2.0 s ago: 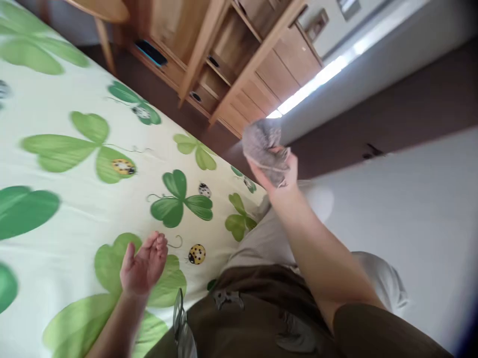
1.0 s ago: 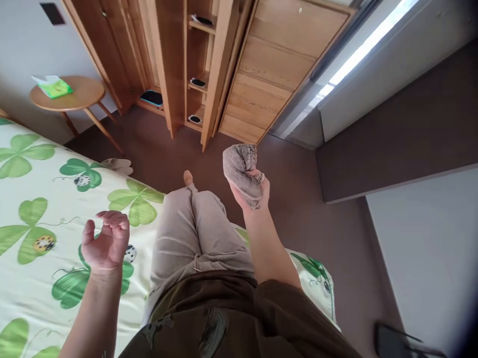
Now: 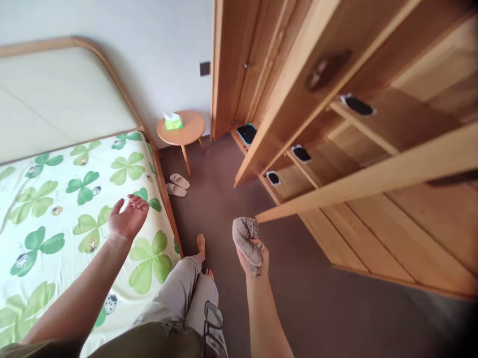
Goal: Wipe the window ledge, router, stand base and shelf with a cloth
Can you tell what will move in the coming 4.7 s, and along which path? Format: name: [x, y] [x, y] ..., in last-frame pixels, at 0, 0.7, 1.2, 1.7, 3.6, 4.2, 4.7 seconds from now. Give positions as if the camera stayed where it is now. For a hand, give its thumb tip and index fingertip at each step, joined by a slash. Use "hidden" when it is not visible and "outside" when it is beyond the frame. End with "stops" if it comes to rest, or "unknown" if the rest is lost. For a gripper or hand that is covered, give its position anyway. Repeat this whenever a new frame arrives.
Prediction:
grey-brown cloth: [247, 243] [167, 105] [131, 78] [107, 83] hidden hidden hidden
left hand: [124, 199]/[126, 199] [65, 135]/[64, 134] [54, 115]/[52, 111] [27, 147]/[24, 142] unknown
right hand: [247, 238]/[250, 229] [167, 104]/[163, 96] [133, 78]/[127, 72] [106, 82]/[98, 80] unknown

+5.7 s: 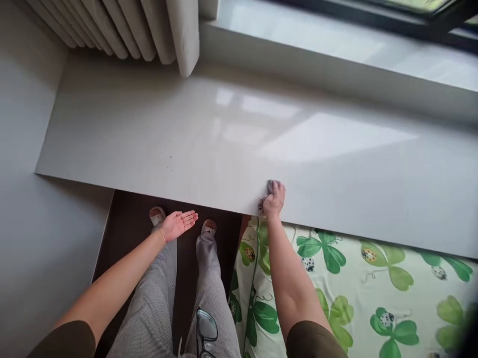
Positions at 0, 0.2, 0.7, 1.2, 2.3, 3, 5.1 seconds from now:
grey-brown cloth: [270, 192] [266, 179] [178, 156] [135, 186] [123, 190] [131, 136] hidden
left hand: [182, 213]/[192, 211] [171, 204]/[184, 205] [158, 200]/[172, 202] [153, 193]/[164, 192] [144, 197]/[154, 195] [140, 196]/[152, 198] [109, 149]/[119, 143]
right hand: [272, 194]/[272, 182] [259, 182]/[264, 171] [176, 165]/[169, 158] [145, 184]/[134, 184] [132, 187]/[118, 183] [132, 143]/[129, 138] unknown

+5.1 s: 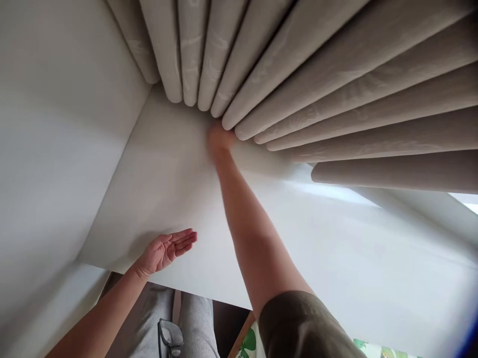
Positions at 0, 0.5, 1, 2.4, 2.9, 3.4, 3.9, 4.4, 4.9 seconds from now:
grey-brown cloth: hidden hidden hidden [159, 157] [96, 253] [143, 253] [169, 291] [245, 182] [196, 273]
left hand: [173, 234]/[190, 230] [170, 240]/[188, 235] [164, 241]/[181, 235] [147, 273]/[159, 279] [149, 264]/[160, 274] [169, 274]/[180, 284] [176, 273]/[187, 283] [177, 283]/[189, 291] [177, 275]/[188, 285]

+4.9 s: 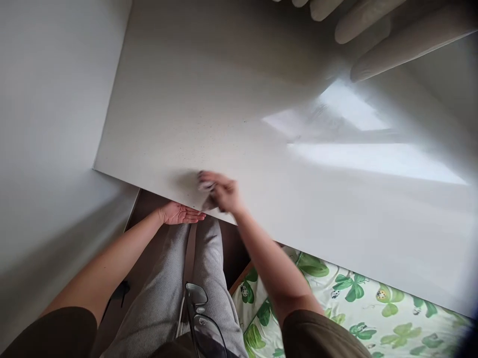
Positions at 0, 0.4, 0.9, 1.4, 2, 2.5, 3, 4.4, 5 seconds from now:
grey-brown cloth: [208, 191] [225, 168] [198, 213] [239, 186] [197, 230] hidden hidden outside outside
left hand: [190, 204]/[200, 212] [189, 204]/[200, 212] [184, 202]/[192, 208] [184, 202]/[195, 209] [162, 227]/[175, 225] outside outside outside outside
right hand: [216, 184]/[199, 179] [227, 173]/[216, 163] [206, 206]/[194, 201] [243, 191]/[238, 177] [194, 220]/[191, 214] unknown

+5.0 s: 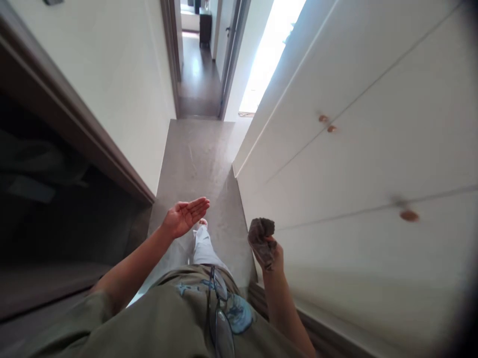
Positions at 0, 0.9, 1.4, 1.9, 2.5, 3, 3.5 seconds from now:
grey-brown cloth: [261, 240] [236, 93] [215, 49] [204, 41] [194, 36] [164, 31] [142, 34]
left hand: [186, 204]/[202, 198] [202, 69]/[208, 71] [192, 59]/[192, 66] [200, 38]/[202, 41] [184, 38]/[185, 41] [162, 34]/[160, 36] [145, 36]/[142, 40]
right hand: [260, 237]/[263, 231] [235, 91]/[236, 93] [215, 48]/[214, 47] unknown

